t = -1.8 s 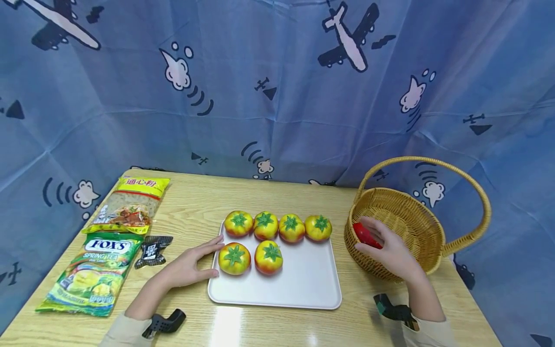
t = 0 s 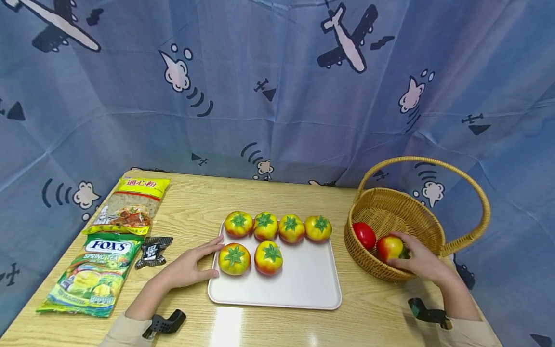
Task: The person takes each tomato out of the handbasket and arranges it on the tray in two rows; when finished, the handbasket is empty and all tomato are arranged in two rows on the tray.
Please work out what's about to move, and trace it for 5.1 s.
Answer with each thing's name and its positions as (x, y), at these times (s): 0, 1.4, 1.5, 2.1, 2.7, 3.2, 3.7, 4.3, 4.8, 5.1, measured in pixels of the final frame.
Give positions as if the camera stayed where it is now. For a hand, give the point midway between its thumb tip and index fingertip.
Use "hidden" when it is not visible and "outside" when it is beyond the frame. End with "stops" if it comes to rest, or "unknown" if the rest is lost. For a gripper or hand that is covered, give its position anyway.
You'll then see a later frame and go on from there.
yellow-red tomato: (391, 250) (358, 226) (350, 226) (317, 239) (302, 256) (298, 259) stops
right hand: (396, 246) (367, 224) (360, 224) (325, 236) (309, 252) (306, 255) (306, 254) (313, 249) (343, 233) (365, 226)

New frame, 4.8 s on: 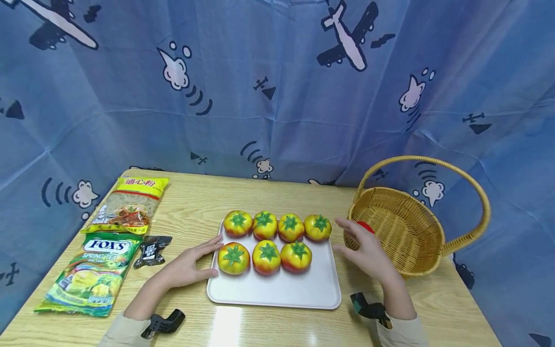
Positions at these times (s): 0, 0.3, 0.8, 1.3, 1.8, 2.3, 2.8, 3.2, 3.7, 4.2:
right hand: (342, 232) (365, 226) (367, 229) (369, 229) (369, 228) (375, 227) (377, 227) (376, 223) (378, 221) (373, 221)

